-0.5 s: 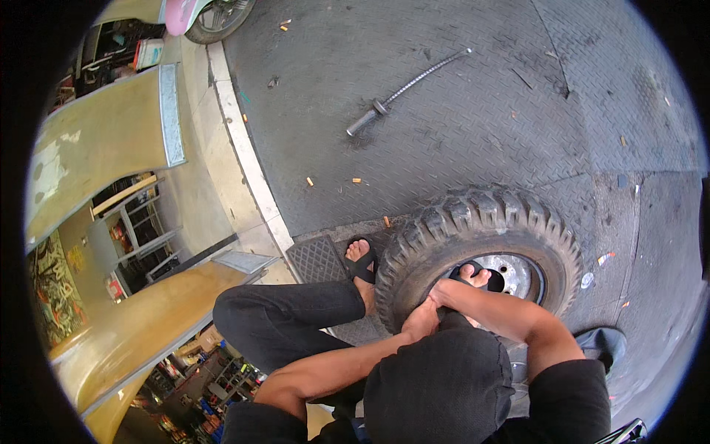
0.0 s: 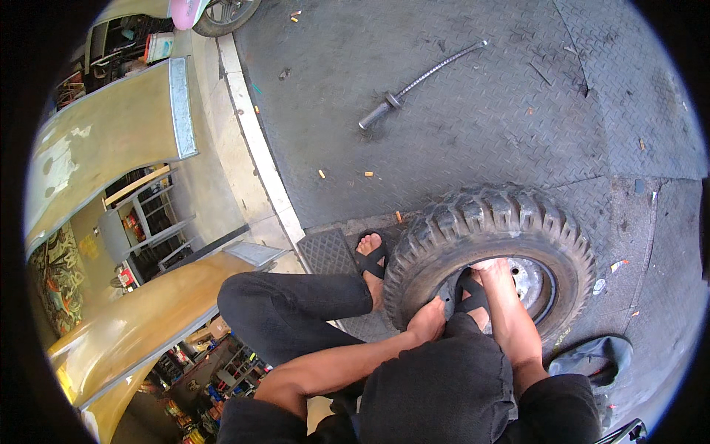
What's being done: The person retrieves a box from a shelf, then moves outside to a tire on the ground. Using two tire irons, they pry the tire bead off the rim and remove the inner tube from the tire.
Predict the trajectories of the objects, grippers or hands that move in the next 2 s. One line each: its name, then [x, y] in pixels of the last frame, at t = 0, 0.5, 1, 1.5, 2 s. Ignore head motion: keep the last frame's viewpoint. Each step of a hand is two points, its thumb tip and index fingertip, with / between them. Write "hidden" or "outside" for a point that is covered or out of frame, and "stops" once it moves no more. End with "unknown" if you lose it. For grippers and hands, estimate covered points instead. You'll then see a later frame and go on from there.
yellowish translucent plastic curtain panel: [109, 139] [109, 139] [109, 139] [109, 139] [60, 109]
left hand: [436, 327]/[432, 315] [438, 323]/[434, 312] [425, 346]/[433, 332] [293, 285]/[307, 279] [193, 237]/[205, 239]
right hand: [484, 210]/[458, 206] [443, 241]/[415, 250] [541, 323]/[535, 314] [100, 216]/[110, 195] [80, 199]/[81, 199]

